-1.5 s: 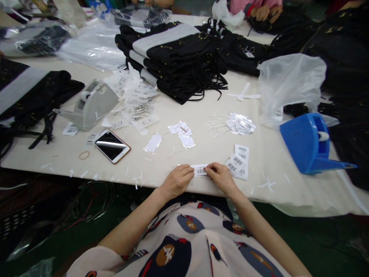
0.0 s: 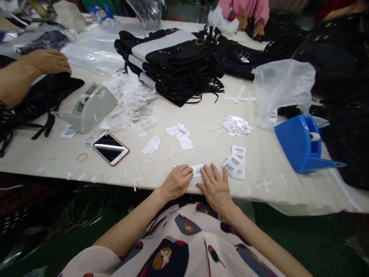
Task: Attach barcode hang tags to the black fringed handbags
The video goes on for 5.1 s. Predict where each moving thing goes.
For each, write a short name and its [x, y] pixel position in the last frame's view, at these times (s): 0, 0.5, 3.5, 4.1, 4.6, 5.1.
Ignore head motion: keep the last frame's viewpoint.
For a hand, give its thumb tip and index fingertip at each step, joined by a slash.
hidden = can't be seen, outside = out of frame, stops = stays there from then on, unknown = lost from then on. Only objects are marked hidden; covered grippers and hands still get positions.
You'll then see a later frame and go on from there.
white hang tag in clear sleeve: [196, 171] [195, 172] [216, 168] [221, 166] [219, 163] [213, 168]
white barcode sticker: [198, 171] [199, 171] [215, 168] [223, 166] [221, 163] hidden
left hand: [191, 179]/[194, 178] [189, 174]/[187, 166] [210, 169]/[200, 169] [212, 171]/[207, 168] [212, 168]/[206, 166] [215, 170]/[211, 170]
right hand: [198, 185]/[198, 170] [206, 172]/[204, 164] [220, 165]/[222, 163] [228, 163]/[228, 160] [217, 168]/[224, 153] [217, 168]/[217, 162]

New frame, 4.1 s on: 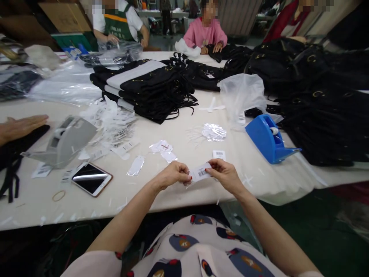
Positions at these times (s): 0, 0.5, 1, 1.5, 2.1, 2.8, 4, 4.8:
white hang tag in clear sleeve: [199, 173] [198, 171] [194, 176] [196, 175] [214, 140] [216, 134] stops
white hang tag in clear sleeve: [165, 147] [165, 147] [165, 147] [165, 147] [165, 147] [166, 148] [175, 177] [186, 166]
left hand: [193, 179]/[189, 178] [193, 177]/[187, 176] [196, 178]/[193, 179] [200, 175]/[197, 177] [198, 141]/[197, 146] [167, 153]/[167, 143] [168, 178]/[170, 168] [189, 171]/[187, 168]
right hand: [206, 169]/[207, 166] [198, 176]/[203, 160] [198, 175]/[198, 169] [197, 179]/[199, 171] [218, 139]/[219, 140] [197, 180]/[193, 178] [179, 163]/[182, 161] [188, 165]/[190, 162]

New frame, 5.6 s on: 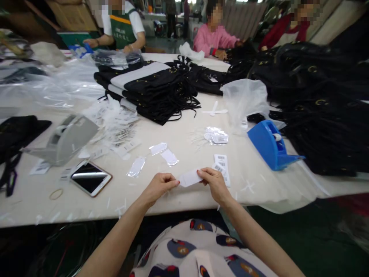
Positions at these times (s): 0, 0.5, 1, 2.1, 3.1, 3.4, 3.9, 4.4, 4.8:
white hang tag in clear sleeve: [189, 178] [179, 185] [179, 185] [182, 184] stops
short barcode sticker strip: [219, 169] [219, 169] [219, 169] [211, 179] [208, 183] [209, 180] [210, 167] [208, 162] [208, 162]
white barcode sticker: hidden hidden hidden hidden hidden [218, 176] [225, 191] [218, 204] [202, 177]
left hand: [180, 183]/[177, 187] [165, 188]/[159, 192] [159, 187]/[158, 186] [213, 184]/[213, 183] [212, 185]/[210, 189] [210, 185]/[210, 186] [211, 180]/[209, 169] [221, 195]/[219, 196] [196, 171]/[195, 174]
right hand: [198, 172]/[197, 177] [188, 179]/[190, 182] [191, 179]/[191, 177] [221, 177]/[220, 171] [214, 179]/[209, 183] [222, 177]/[219, 173] [226, 193]/[238, 171] [224, 210]/[217, 169] [217, 177]/[213, 177]

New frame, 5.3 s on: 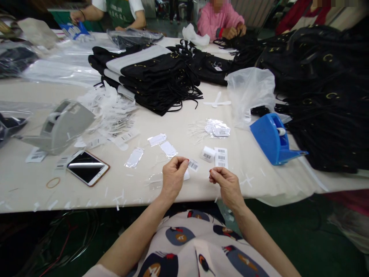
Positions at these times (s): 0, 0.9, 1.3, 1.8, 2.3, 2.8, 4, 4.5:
white hang tag in clear sleeve: [184, 176] [179, 176] [176, 176] stops
white barcode sticker: [193, 165] [191, 172] [190, 169] [179, 175] [178, 175] [177, 176] hidden hidden
left hand: [187, 161]/[187, 163] [184, 169]/[186, 169] [168, 172]/[167, 161] [169, 184]/[174, 182] [168, 184]/[173, 182] [169, 185]/[174, 181] [169, 185]/[174, 182] [166, 178]/[170, 170]
right hand: [212, 171]/[211, 173] [205, 177]/[203, 178] [194, 170]/[196, 171] [183, 173]/[185, 176] [182, 173]/[184, 176] [182, 173]/[184, 176] [179, 191]/[174, 182] [181, 189]/[175, 181]

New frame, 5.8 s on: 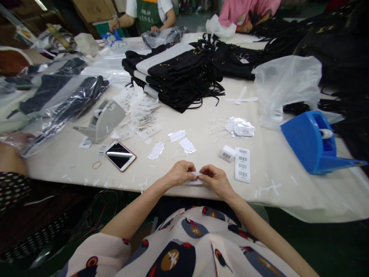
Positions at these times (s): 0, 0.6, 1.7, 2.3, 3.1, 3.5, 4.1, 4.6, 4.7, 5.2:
white hang tag in clear sleeve: [195, 177] [202, 177] [242, 135] stops
white hang tag in clear sleeve: [187, 145] [187, 145] [188, 147] [194, 145] [211, 175] [223, 172] [220, 171] [215, 173] [213, 173] [203, 173]
left hand: [197, 177]/[194, 177] [211, 174]/[206, 174] [181, 145]/[188, 141] [192, 148]/[190, 148] [213, 178]/[214, 164] [207, 172]/[208, 171] [217, 178]/[213, 182] [213, 174]/[211, 178] [210, 174]/[207, 179] [189, 174]/[184, 178]
right hand: [200, 175]/[201, 174] [207, 179]/[208, 175] [240, 158]/[239, 151] [216, 171]/[216, 165] [219, 172]/[214, 171] [232, 164]/[229, 163] [218, 168]/[217, 171] [223, 167]/[221, 169] [222, 167]/[222, 171] [213, 168]/[214, 173]

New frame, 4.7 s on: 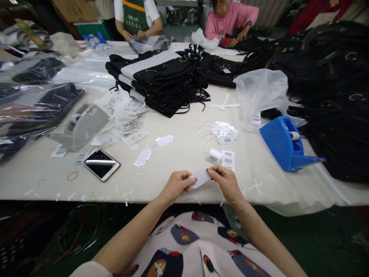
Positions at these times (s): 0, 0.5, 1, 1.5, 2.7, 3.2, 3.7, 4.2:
white hang tag in clear sleeve: [201, 177] [191, 177] [189, 179] [193, 178] [185, 176] stops
short barcode sticker strip: [214, 157] [214, 157] [214, 157] [214, 157] [202, 186] [203, 185] [203, 187] [138, 223]
white barcode sticker: hidden hidden hidden hidden [207, 177] [206, 179] [206, 181] [219, 188]
left hand: [197, 178]/[195, 183] [177, 180]/[172, 184] [172, 179]/[168, 172] [180, 186]/[188, 182] [207, 185]/[206, 183] [207, 183]/[209, 186] [207, 182]/[205, 187] [143, 223]/[143, 224]
right hand: [209, 170]/[208, 174] [201, 172]/[202, 177] [200, 173]/[200, 177] [211, 167]/[214, 168] [211, 172]/[209, 169] [208, 181]/[206, 179] [210, 181]/[208, 181] [218, 184]/[220, 170]

